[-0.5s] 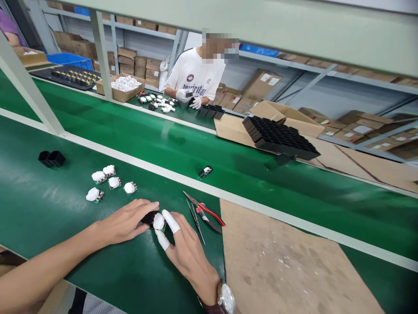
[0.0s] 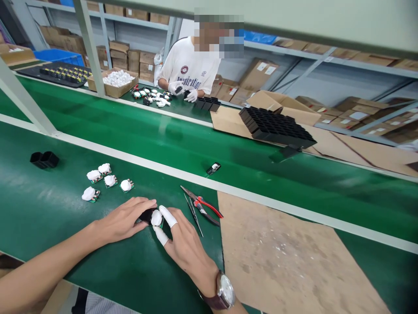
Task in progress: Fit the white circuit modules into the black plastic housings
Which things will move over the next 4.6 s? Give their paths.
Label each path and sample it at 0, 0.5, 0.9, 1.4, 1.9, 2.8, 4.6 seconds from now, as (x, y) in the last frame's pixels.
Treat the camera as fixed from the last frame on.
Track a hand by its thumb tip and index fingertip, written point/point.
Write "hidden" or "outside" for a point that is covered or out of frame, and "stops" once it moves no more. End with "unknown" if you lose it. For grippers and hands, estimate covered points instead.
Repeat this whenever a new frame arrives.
black plastic housing: (148, 215) (142, 217) (139, 220) (140, 217) (137, 215) (142, 217) (206, 171)
black plastic housing: (50, 160) (50, 160) (50, 160) (50, 160) (50, 160) (50, 160) (77, 172)
white circuit module: (156, 218) (152, 216) (147, 216) (143, 217) (140, 215) (145, 216) (207, 168)
white circuit module: (127, 185) (127, 185) (127, 185) (127, 185) (127, 185) (127, 185) (135, 204)
metal tweezers: (193, 215) (193, 215) (193, 215) (172, 214) (156, 215) (172, 206) (178, 209)
left hand: (145, 220)/(156, 203) (149, 225)/(156, 198) (144, 226)/(154, 198) (145, 222)/(152, 200) (145, 220)/(152, 200) (145, 222)/(151, 215) (87, 187)/(81, 164)
right hand: (163, 226)/(157, 207) (163, 228)/(156, 222) (158, 226)/(156, 211) (182, 224)/(174, 211) (172, 228)/(164, 233) (183, 212)/(176, 205) (151, 210)/(134, 199)

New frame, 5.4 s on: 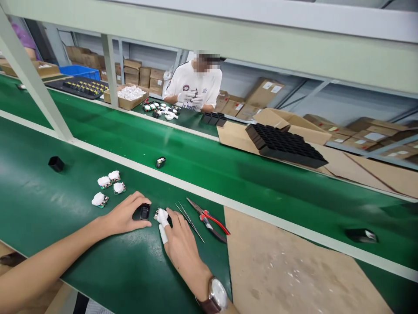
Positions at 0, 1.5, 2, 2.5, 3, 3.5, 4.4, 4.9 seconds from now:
black plastic housing: (142, 211) (145, 222) (146, 225) (145, 230) (146, 226) (145, 228) (145, 230) (151, 228)
white circuit module: (161, 216) (157, 228) (155, 229) (153, 228) (151, 224) (150, 226) (152, 229) (155, 226)
metal tweezers: (190, 222) (190, 222) (190, 222) (190, 222) (183, 216) (164, 228) (168, 226) (179, 218)
left hand: (149, 224)/(151, 206) (150, 232)/(155, 214) (150, 233)/(157, 216) (154, 241)/(161, 223) (148, 233)/(159, 217) (148, 238)/(157, 216) (149, 235)/(155, 230) (151, 230)/(152, 228)
right hand: (169, 227)/(159, 211) (165, 237)/(161, 224) (163, 237)/(158, 230) (159, 240)/(156, 232) (179, 224)/(178, 210) (179, 236)/(170, 238) (184, 232)/(174, 230) (172, 226)/(168, 215)

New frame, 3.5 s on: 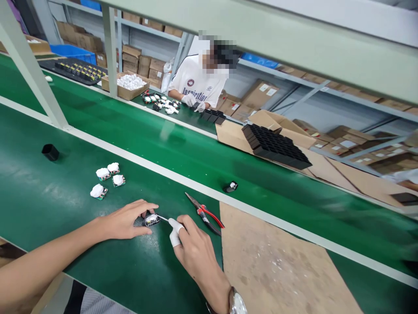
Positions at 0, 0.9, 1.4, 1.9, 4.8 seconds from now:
black plastic housing: (148, 221) (148, 222) (154, 220) (144, 151) (169, 166)
black plastic housing: (50, 152) (50, 152) (50, 152) (50, 152) (140, 208)
white circuit module: (152, 219) (155, 222) (158, 219) (144, 149) (170, 164)
metal tweezers: (168, 221) (172, 220) (181, 212) (187, 206) (185, 211)
left hand: (149, 230)/(159, 209) (151, 227)/(157, 222) (153, 223)/(155, 221) (143, 153)/(139, 153) (151, 226)/(155, 196)
right hand: (181, 229)/(172, 230) (186, 225)/(176, 222) (174, 219)/(170, 208) (196, 218)/(185, 206) unknown

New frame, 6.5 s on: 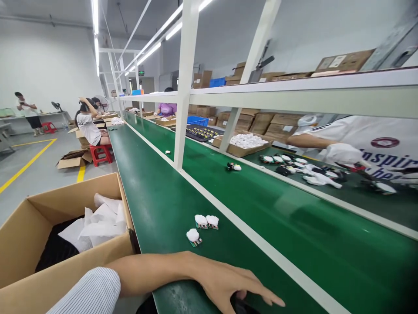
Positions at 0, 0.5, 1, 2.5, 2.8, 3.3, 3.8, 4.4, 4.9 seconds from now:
black plastic housing: (243, 306) outside outside outside outside (301, 284) outside outside outside
left hand: outside/(291, 312) outside outside outside outside/(274, 306) (309, 299)/(299, 291) outside outside outside

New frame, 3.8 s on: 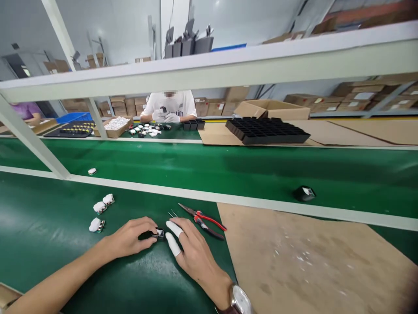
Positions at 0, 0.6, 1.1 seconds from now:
left hand: (155, 239)/(157, 235) (153, 248)/(157, 249) (154, 248)/(157, 247)
right hand: (173, 234)/(167, 224) (162, 247)/(156, 241) (164, 246)/(157, 240)

